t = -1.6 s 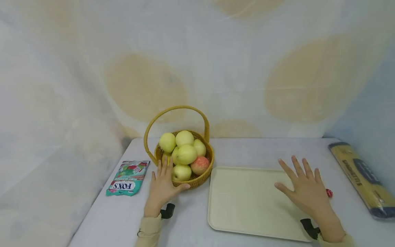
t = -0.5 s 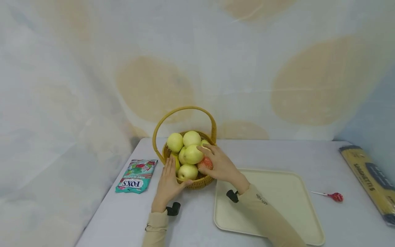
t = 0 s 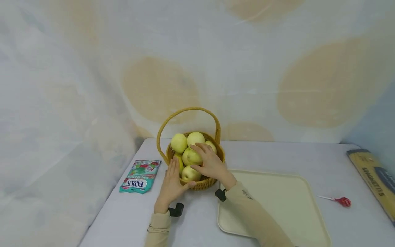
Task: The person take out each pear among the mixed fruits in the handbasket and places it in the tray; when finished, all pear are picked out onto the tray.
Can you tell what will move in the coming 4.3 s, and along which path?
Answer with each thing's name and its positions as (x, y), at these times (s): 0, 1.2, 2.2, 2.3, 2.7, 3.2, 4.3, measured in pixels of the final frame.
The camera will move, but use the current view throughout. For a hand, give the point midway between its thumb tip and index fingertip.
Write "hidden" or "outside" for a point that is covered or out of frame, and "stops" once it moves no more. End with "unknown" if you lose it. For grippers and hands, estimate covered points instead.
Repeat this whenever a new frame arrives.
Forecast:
yellow-green pear: (194, 156) (203, 154) (234, 169) (233, 170) stops
right hand: (192, 156) (199, 155) (233, 163) (232, 164) (233, 161) (219, 146) (194, 130)

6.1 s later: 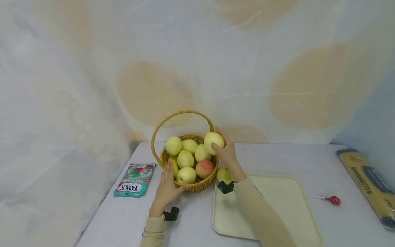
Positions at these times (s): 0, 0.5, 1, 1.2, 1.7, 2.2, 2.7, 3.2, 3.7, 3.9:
yellow-green pear: (214, 143) (236, 149) (251, 155) (251, 159) (249, 162) (247, 171) (248, 176) stops
right hand: (215, 136) (239, 141) (253, 149) (254, 152) (252, 156) (249, 155) (255, 148) (242, 136) (221, 135) (211, 137)

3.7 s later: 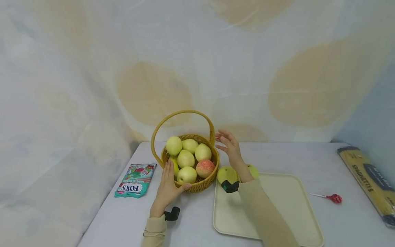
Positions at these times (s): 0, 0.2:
right hand: (220, 134) (211, 136)

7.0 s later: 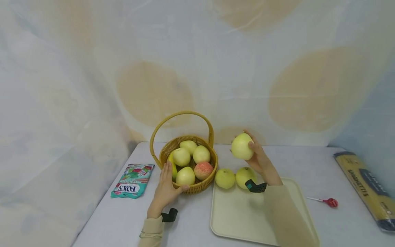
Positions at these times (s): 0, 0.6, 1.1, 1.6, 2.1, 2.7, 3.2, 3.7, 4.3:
yellow-green pear: (243, 147) (264, 156) (271, 165) (270, 170) (267, 175) (268, 179) stops
right hand: (247, 135) (268, 145) (276, 152) (274, 157) (269, 160) (272, 158) (280, 152) (271, 135) (240, 130)

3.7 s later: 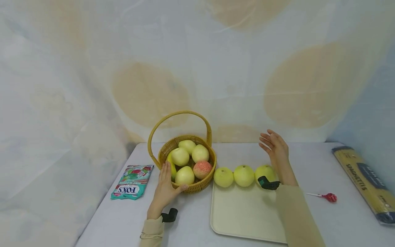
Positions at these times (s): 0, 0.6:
right hand: (269, 132) (238, 128)

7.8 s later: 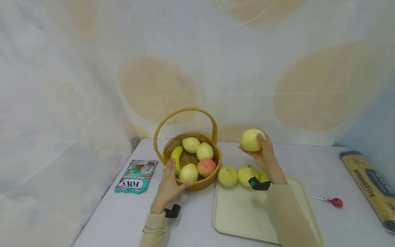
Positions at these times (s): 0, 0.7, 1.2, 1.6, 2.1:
yellow-green pear: hidden (279, 149) (294, 158) (300, 161) (302, 162)

